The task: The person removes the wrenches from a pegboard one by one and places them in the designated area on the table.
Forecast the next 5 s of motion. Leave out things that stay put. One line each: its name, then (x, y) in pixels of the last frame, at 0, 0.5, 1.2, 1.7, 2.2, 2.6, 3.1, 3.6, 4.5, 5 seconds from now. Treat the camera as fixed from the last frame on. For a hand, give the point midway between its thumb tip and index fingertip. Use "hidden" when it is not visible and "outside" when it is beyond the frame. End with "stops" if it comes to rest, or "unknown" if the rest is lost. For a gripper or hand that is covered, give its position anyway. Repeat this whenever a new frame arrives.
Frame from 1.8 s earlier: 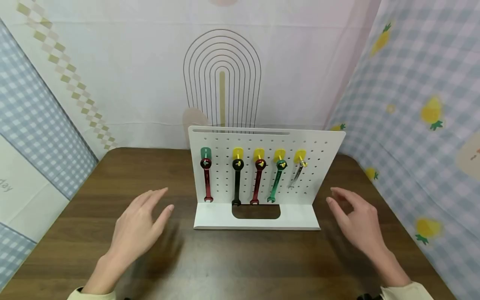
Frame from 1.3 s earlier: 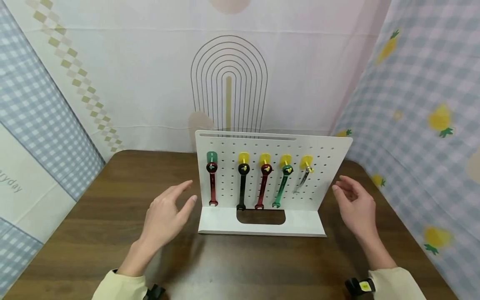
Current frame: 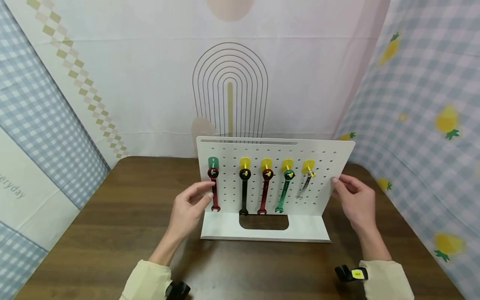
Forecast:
large red combination wrench: (215, 190) (215, 194) (214, 204) (212, 204) (202, 206) (185, 209) (164, 213) (149, 218) (128, 222) (119, 227)
left hand: (215, 189) (218, 192) (218, 197) (215, 196) (206, 198) (191, 200) (171, 203) (156, 206) (136, 212) (127, 216)

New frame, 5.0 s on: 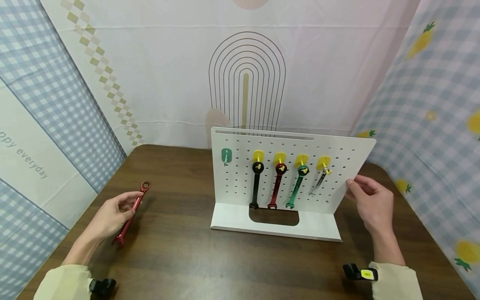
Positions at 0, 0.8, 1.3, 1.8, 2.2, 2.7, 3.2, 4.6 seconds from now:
large red combination wrench: (133, 212) (129, 215) (127, 216) (124, 217) (122, 218) (122, 219) (121, 219) hidden
left hand: (141, 203) (136, 205) (134, 206) (131, 206) (130, 207) (130, 209) (129, 208) (165, 189)

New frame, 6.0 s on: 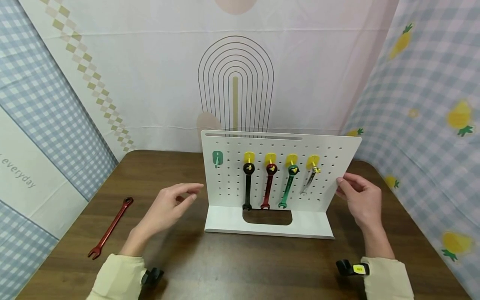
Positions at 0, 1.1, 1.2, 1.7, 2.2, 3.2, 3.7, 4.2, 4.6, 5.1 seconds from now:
black combination wrench: (248, 187) (248, 187) (248, 187) (248, 187) (248, 187) (248, 187) (247, 188) (247, 193) (246, 197) (245, 199)
left hand: (201, 191) (222, 191) (225, 192) (235, 192) (242, 192) (245, 192) (247, 193) (250, 198) stops

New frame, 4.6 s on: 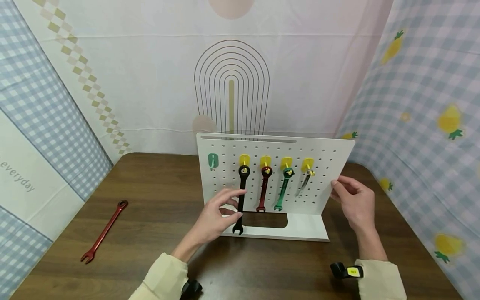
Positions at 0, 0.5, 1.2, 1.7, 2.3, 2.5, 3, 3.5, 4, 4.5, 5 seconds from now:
black combination wrench: (241, 199) (241, 201) (240, 203) (241, 204) (231, 207) (227, 209) (219, 213) (210, 215) (203, 217) (196, 219) (189, 218)
left hand: (246, 202) (244, 203) (244, 204) (244, 205) (236, 207) (232, 208) (223, 211) (214, 214) (208, 216) (201, 216) (195, 217)

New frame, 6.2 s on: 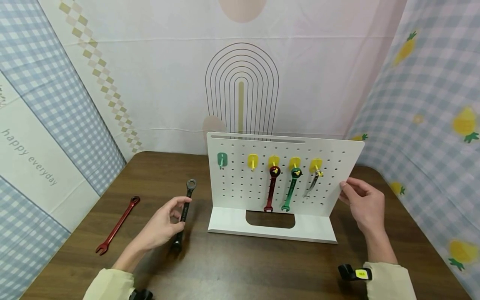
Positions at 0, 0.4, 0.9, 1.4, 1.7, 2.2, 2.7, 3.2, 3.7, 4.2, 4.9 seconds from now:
black combination wrench: (184, 214) (179, 216) (174, 216) (170, 217) (165, 218) (160, 219) (154, 222) (146, 226) (140, 229) stops
left hand: (189, 212) (185, 212) (180, 212) (176, 213) (172, 214) (166, 215) (160, 218) (153, 221) (147, 222) stops

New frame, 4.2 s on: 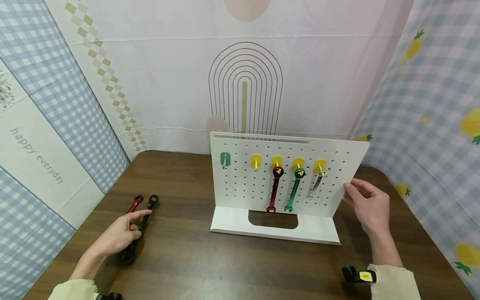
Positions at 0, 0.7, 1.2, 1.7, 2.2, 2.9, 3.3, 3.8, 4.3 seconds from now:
left hand: (148, 222) (147, 222) (146, 222) (145, 221) (147, 216) (178, 200) (201, 200) (220, 195) (234, 195)

